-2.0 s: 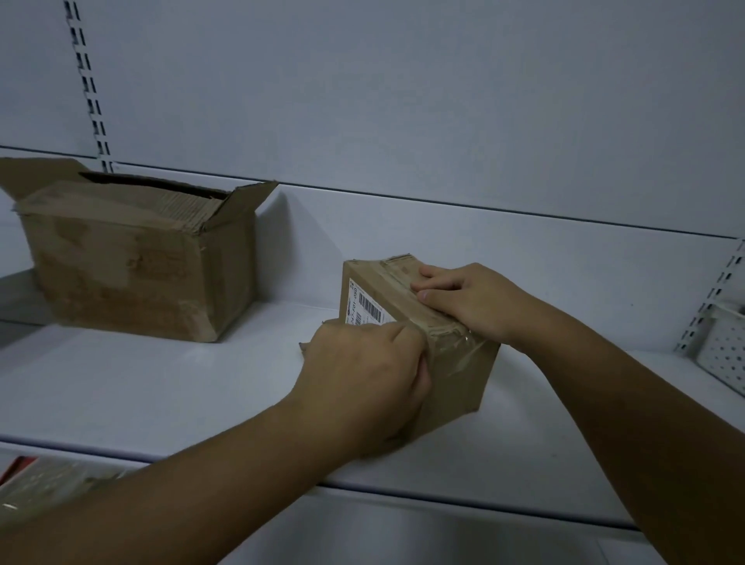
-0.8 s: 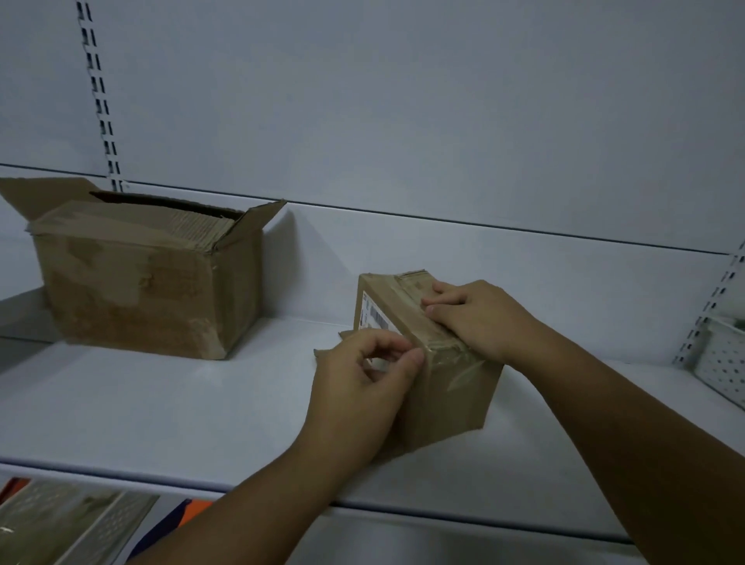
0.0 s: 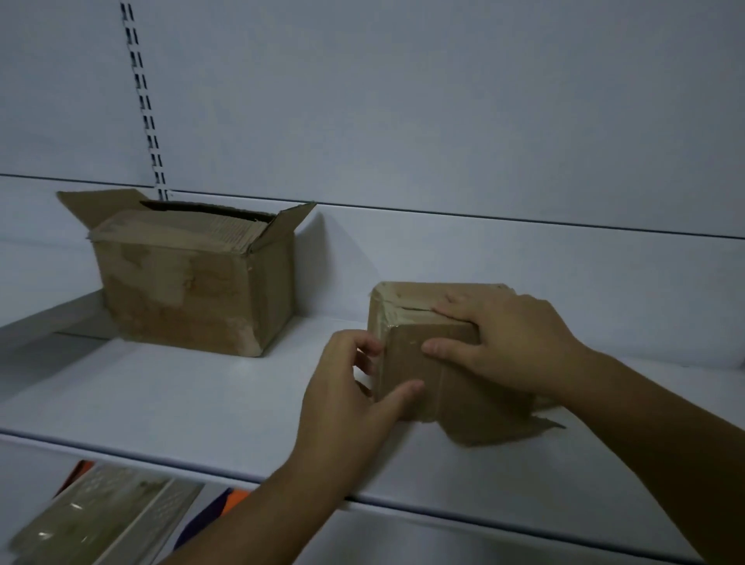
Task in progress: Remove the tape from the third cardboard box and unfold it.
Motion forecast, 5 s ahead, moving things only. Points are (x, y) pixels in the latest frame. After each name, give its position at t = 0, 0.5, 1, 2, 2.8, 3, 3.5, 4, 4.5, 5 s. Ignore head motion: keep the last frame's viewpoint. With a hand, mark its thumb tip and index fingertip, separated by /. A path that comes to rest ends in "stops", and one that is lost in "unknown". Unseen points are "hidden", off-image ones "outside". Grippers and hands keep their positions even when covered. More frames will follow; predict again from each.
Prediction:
small cardboard box with shipping label: (448, 363) (451, 356) (454, 356) (442, 366) (453, 356) (454, 353) (455, 355) (457, 364) (461, 362) (477, 372)
strip of clear tape: (382, 326) (381, 324) (379, 316) (387, 309) (444, 302) (427, 289) (434, 288) (451, 310) (414, 301) (373, 306)
left hand: (421, 380)/(387, 350) (398, 328)/(391, 328) (407, 327)/(389, 323) (376, 281)/(374, 287) (425, 321)/(436, 315) (419, 291)/(434, 298) (437, 267)/(440, 296) (453, 276)/(463, 297) (403, 265)/(415, 282) (356, 254)/(369, 269)
right hand: (426, 341)/(424, 296) (422, 358)/(427, 295) (421, 359)/(426, 295) (459, 370)/(429, 304) (439, 356)/(438, 334) (437, 355)/(438, 335) (497, 364)/(474, 333) (464, 347)/(470, 341) (468, 363)/(468, 350) (534, 324)/(537, 359)

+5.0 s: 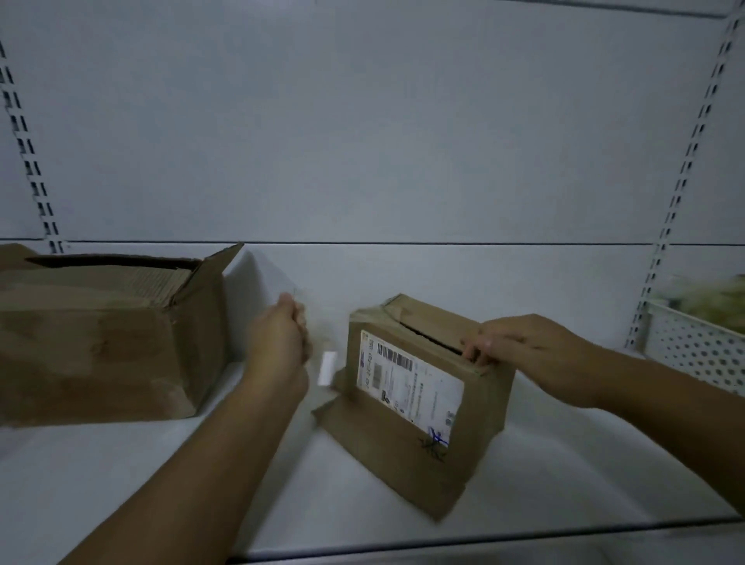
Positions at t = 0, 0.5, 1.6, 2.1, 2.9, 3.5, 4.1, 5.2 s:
small cardboard box with shipping label: (421, 394) (458, 399) (445, 392) (427, 385) stops
strip of clear tape: (314, 344) (328, 316) (286, 380) (308, 319) outside outside hidden hidden
left hand: (291, 293)/(306, 307) (319, 252)/(357, 277) (311, 366)/(303, 349) (261, 246)/(344, 272) outside (729, 294)/(702, 290) (738, 293)/(710, 303) (459, 267)/(446, 288)
right hand: (464, 342)/(471, 373) (496, 379)/(431, 318) (397, 325)/(382, 306) (336, 346)/(343, 276) outside outside outside (498, 304)/(477, 275)

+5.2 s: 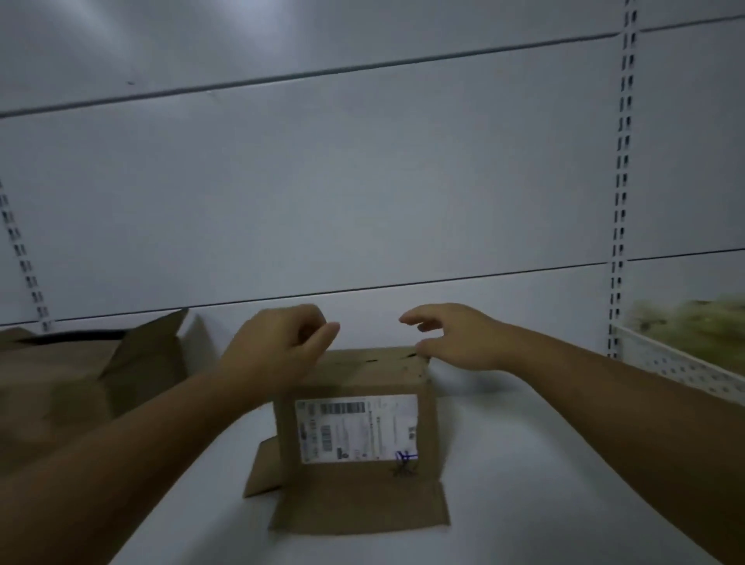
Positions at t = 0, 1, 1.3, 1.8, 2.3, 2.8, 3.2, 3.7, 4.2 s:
small cardboard box with shipping label: (355, 431) (330, 415) (343, 451) (370, 447) (389, 441) (342, 476) (366, 453) (431, 440) hidden
left hand: (337, 320)/(330, 341) (321, 505)/(316, 464) (322, 555)/(319, 523) (320, 434)/(288, 370) (301, 426)/(296, 369) (265, 457)/(285, 465) (294, 441)/(308, 415) (343, 408)/(365, 391) outside
right hand: (411, 347)/(395, 318) (345, 347)/(364, 344) (381, 381)/(409, 424) (383, 395)/(412, 392) (475, 435)/(425, 401) (361, 507)/(351, 502) (436, 430)/(481, 388) (546, 386)/(553, 363) unknown

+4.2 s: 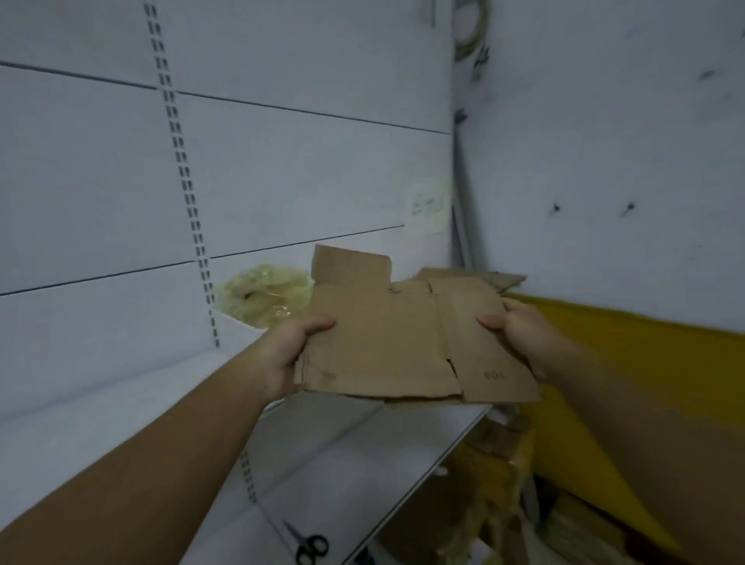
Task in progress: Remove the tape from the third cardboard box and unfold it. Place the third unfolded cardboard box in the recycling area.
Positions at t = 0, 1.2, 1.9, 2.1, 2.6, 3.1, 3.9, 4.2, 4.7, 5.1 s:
small cardboard box with shipping label: (413, 340) (554, 280) (503, 250) (499, 241) (507, 252) (501, 257) (480, 259) hidden hidden hidden
left hand: (335, 324)/(348, 330) (522, 285)/(521, 281) (461, 256)/(462, 253) (455, 251)/(453, 250) (458, 255)/(440, 250) (467, 277)/(447, 277) (391, 285)/(360, 284) (335, 355)/(285, 358) (42, 523)/outside unknown
right hand: (477, 313)/(471, 303) (591, 285)/(588, 284) (523, 243)/(518, 250) (518, 234)/(515, 239) (500, 267)/(501, 267) (487, 251)/(488, 253) (427, 314)/(399, 302) (402, 385)/(361, 373) (166, 496)/(98, 474) outside

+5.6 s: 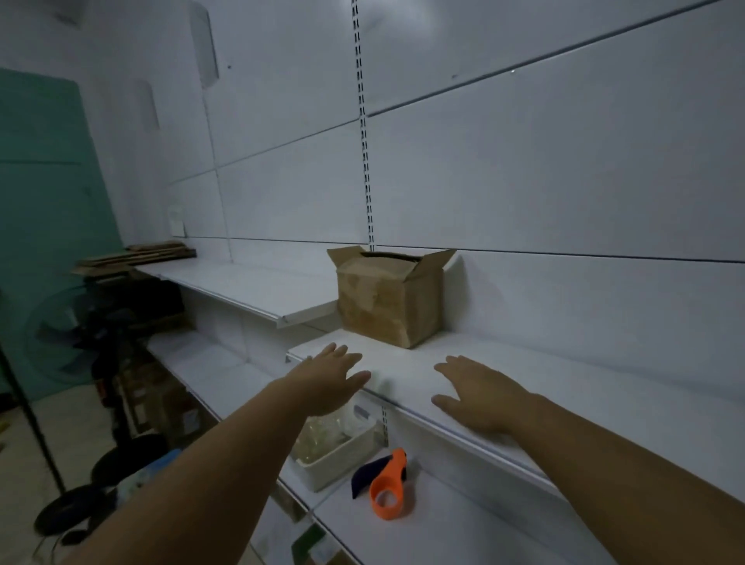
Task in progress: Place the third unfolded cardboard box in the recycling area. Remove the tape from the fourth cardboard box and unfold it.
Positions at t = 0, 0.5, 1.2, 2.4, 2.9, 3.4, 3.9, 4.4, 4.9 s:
large stained cardboard box: (390, 298) (390, 298) (380, 295) (383, 331) (386, 322) (388, 322) (403, 327) stops
left hand: (368, 370)/(361, 348) (349, 334)/(341, 315) (349, 331)/(342, 316) (402, 268)/(398, 282) (399, 276)/(403, 279) (404, 279)/(412, 277) stops
right hand: (430, 392)/(433, 355) (389, 323)/(428, 301) (388, 310)/(420, 302) (392, 328)/(408, 302) (388, 329)/(390, 285) (406, 312)/(414, 304) (408, 308)/(415, 307) (398, 294)/(405, 298) (419, 284)/(408, 283)

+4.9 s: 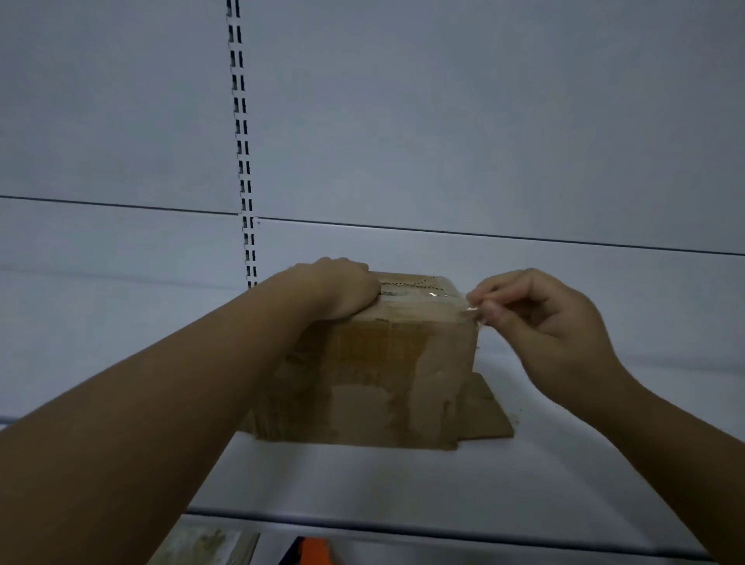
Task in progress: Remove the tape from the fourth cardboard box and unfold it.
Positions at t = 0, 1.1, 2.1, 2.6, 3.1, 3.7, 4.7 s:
large stained cardboard box: (367, 361) (406, 372) (354, 394) (350, 398) (378, 422) (385, 432) (379, 421)
strip of clear tape: (466, 310) (517, 322) (330, 339) (330, 339) (379, 278) (419, 302) (404, 260)
left hand: (374, 280)/(364, 273) (425, 251)/(423, 262) (267, 368)/(308, 322) (270, 366)/(307, 327) (306, 401)/(347, 361) (360, 419)/(416, 332) (360, 213)/(395, 275)
right hand: (481, 304)/(481, 306) (481, 291)/(465, 299) (395, 443)/(387, 345) (416, 393)/(413, 399) (375, 211)/(366, 211) (419, 261)/(401, 267) (470, 227)/(397, 214)

